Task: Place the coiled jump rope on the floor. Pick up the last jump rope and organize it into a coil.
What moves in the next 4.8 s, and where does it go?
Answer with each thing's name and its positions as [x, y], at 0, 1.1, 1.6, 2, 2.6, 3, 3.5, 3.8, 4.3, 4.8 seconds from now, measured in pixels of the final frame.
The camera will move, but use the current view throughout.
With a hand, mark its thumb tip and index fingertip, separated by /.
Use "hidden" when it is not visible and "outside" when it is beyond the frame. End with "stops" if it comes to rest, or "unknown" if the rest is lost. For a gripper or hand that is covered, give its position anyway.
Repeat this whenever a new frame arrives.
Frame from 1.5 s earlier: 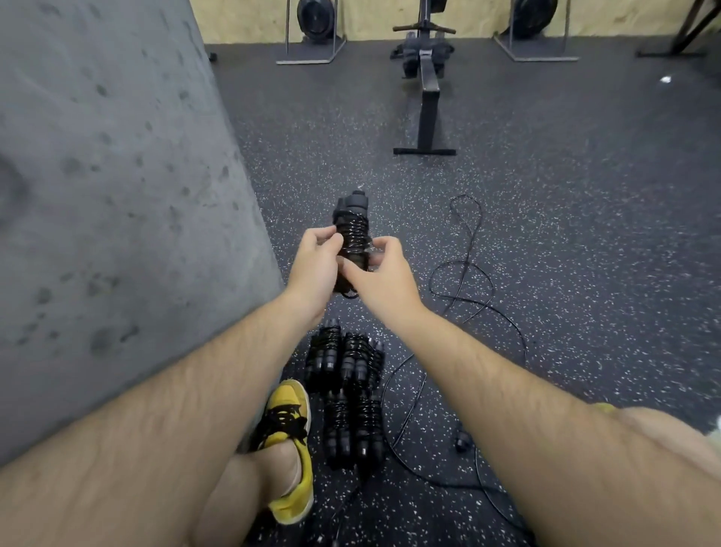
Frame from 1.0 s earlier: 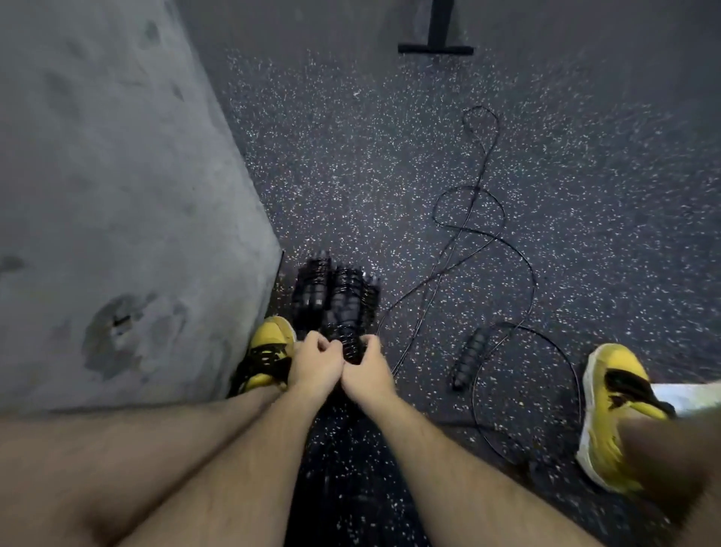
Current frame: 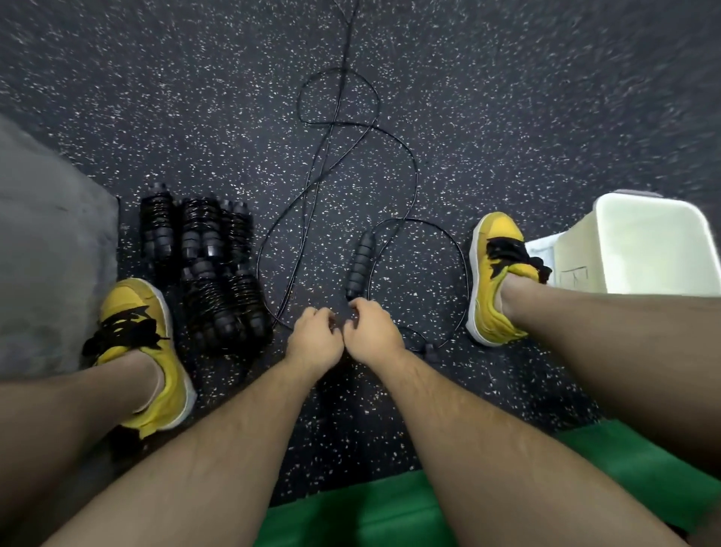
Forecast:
black jump rope with foam handles: [321, 321] [298, 287] [300, 304] [226, 378] hidden hidden hidden hidden hidden hidden
left hand: [334, 325]/[332, 319] [286, 337]/[280, 314] [302, 328]/[283, 318] [282, 289]/[280, 292] outside outside outside unknown
right hand: [349, 319]/[350, 303] [336, 322]/[335, 327] [325, 323]/[316, 325] [279, 274]/[275, 284] outside unknown

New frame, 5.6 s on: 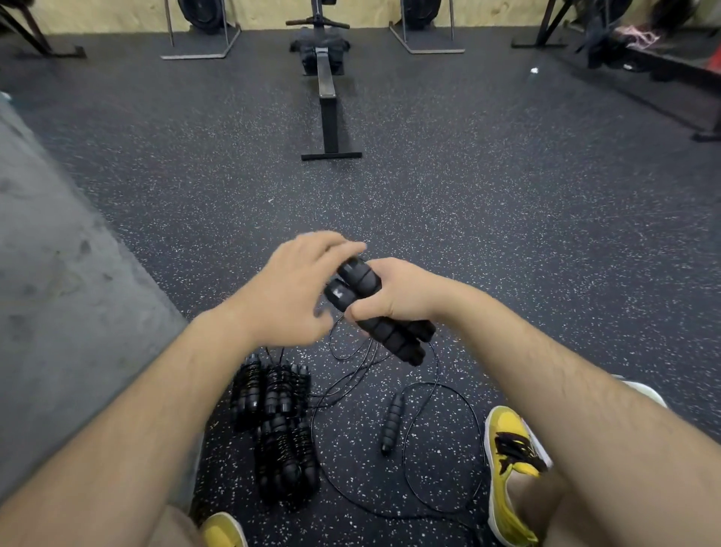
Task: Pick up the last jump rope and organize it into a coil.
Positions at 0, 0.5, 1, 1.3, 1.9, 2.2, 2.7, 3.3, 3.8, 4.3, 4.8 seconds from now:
black jump rope with foam handles: [377, 312] [344, 276] [343, 248] [385, 269] [308, 277] [329, 271] [333, 274] [344, 282] [313, 267] [363, 288] [323, 282]
left hand: [330, 313]/[355, 253] [323, 291]/[308, 262] [331, 275]/[319, 237] [368, 297]/[377, 230] [292, 300]/[298, 244] [327, 306]/[315, 239] [342, 303]/[324, 238] [352, 316]/[345, 260] [324, 297]/[309, 249] [357, 330]/[361, 262] [326, 316]/[318, 255]
right hand: [350, 314]/[359, 306] [364, 308]/[359, 259] [356, 278]/[392, 239] [273, 351]/[268, 335] [361, 270]/[364, 292] [349, 276]/[369, 270] [359, 284]/[368, 271] [379, 248]/[369, 256] [340, 305]/[356, 316] [383, 278]/[378, 282] [339, 314]/[356, 328]

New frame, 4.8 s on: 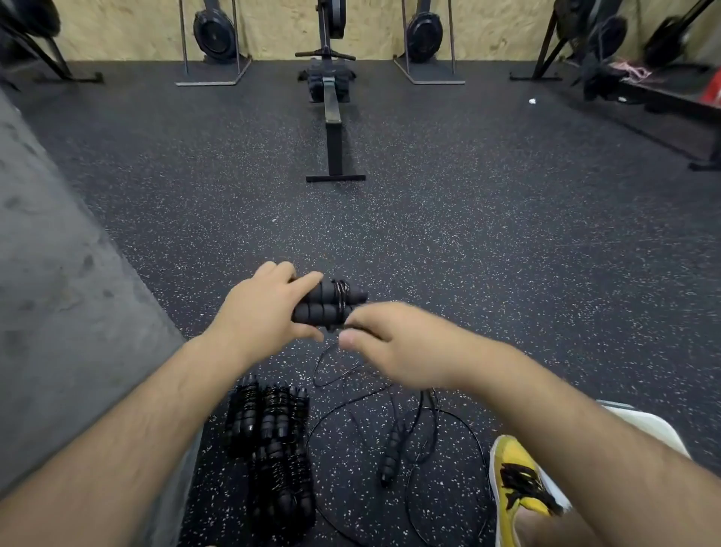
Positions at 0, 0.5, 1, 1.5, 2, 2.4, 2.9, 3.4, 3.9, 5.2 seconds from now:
black jump rope with foam handles: [327, 302] [364, 295] [346, 323] [355, 284] [376, 340] [349, 300] [382, 347] [330, 302] [391, 360] [338, 247]
left hand: [328, 338]/[322, 275] [353, 338]/[356, 272] [329, 347]/[344, 294] [340, 317]/[333, 265] [349, 366]/[360, 313] [320, 331]/[319, 280] [348, 369]/[354, 322] [293, 321]/[300, 284] [354, 378]/[360, 332] [326, 259]/[345, 244]
right hand: [342, 336]/[360, 351] [384, 327]/[369, 332] [359, 299]/[365, 306] [345, 350]/[353, 358] [374, 277]/[378, 285] [331, 371]/[342, 380] [367, 282]/[374, 288] [318, 389]/[332, 395] [368, 303]/[371, 303] [333, 302]/[334, 263]

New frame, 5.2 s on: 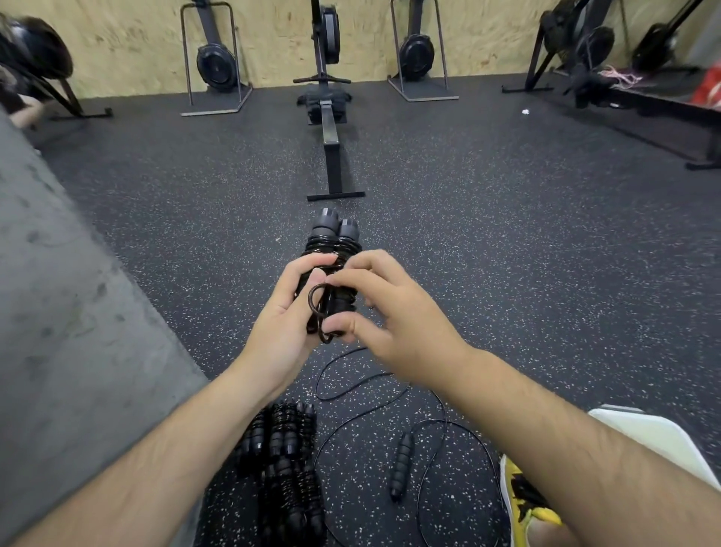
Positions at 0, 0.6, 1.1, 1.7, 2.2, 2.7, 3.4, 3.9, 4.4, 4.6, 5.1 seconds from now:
black jump rope with foam handles: [331, 265] [335, 266] [329, 263] [309, 271] [292, 263] [284, 282] [263, 475] [237, 490] [246, 488] [245, 492] [243, 503]
left hand: [321, 276]/[338, 262] [325, 287]/[341, 253] [330, 282]/[337, 253] [312, 275]/[305, 242] [303, 279]/[273, 242] [267, 296]/[274, 267] [257, 475]/[254, 477] [233, 501]/[226, 492] [239, 493]/[241, 500] [252, 479]/[258, 476] [408, 476]/[410, 460]
right hand: [328, 316]/[328, 279] [359, 299]/[363, 308] [346, 302]/[335, 285] [347, 290]/[335, 276] [310, 304]/[306, 275] [268, 317]/[293, 286] [261, 484]/[275, 482] [237, 502]/[248, 495] [234, 489]/[229, 508] [257, 465]/[251, 488] [412, 472]/[405, 469]

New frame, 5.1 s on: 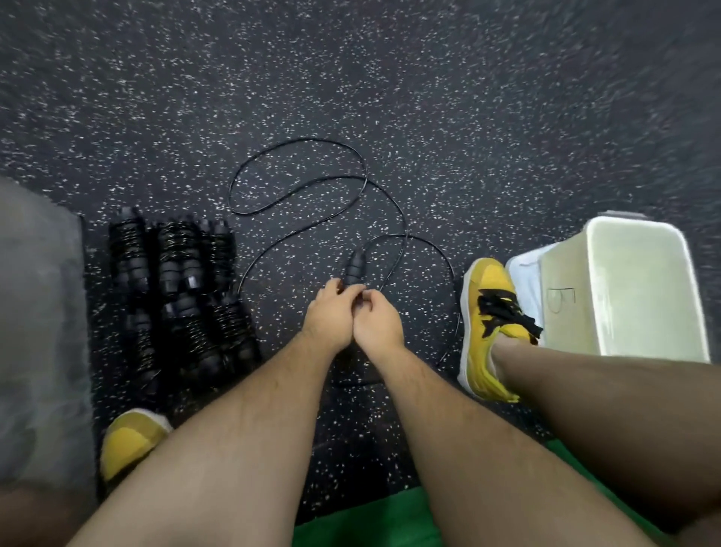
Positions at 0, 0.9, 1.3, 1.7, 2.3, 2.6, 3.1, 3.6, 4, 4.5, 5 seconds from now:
black jump rope with foam handles: [354, 282] [404, 380] [378, 346] [333, 135] hidden outside outside outside outside hidden outside
left hand: [359, 304]/[362, 286] [402, 423]/[397, 379] [388, 353]/[389, 333] [421, 110]/[381, 83] unknown
right hand: [365, 301]/[356, 296] [437, 394]/[444, 376] [403, 318]/[405, 310] [390, 22]/[394, 10] unknown

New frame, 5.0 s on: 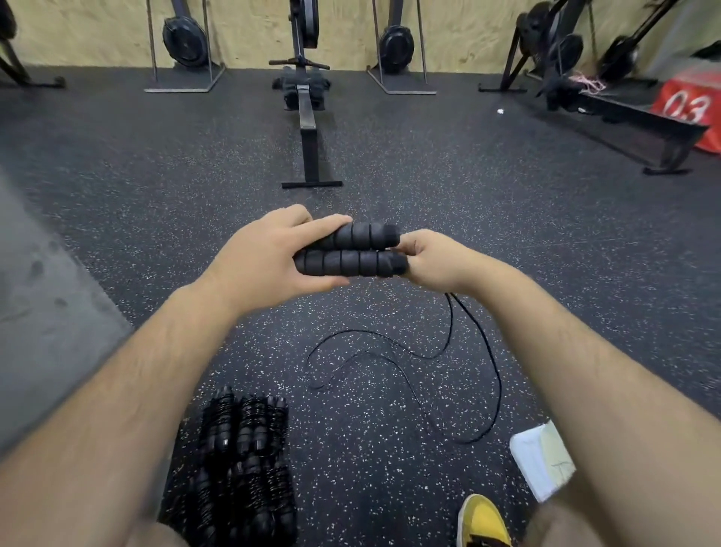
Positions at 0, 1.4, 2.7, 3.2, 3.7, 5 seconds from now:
black jump rope with foam handles: [349, 250] [366, 236] [356, 278] [385, 258] [347, 265] [390, 290]
left hand: [342, 280]/[346, 219] [368, 264]/[356, 205] [349, 305]/[353, 250] [367, 287]/[363, 223] [331, 296]/[342, 237] [365, 318]/[359, 254]
right hand: [385, 264]/[388, 278] [366, 289]/[366, 306] [369, 272]/[379, 277] [401, 277]/[394, 287] [365, 279]/[377, 291] [391, 245]/[388, 257]

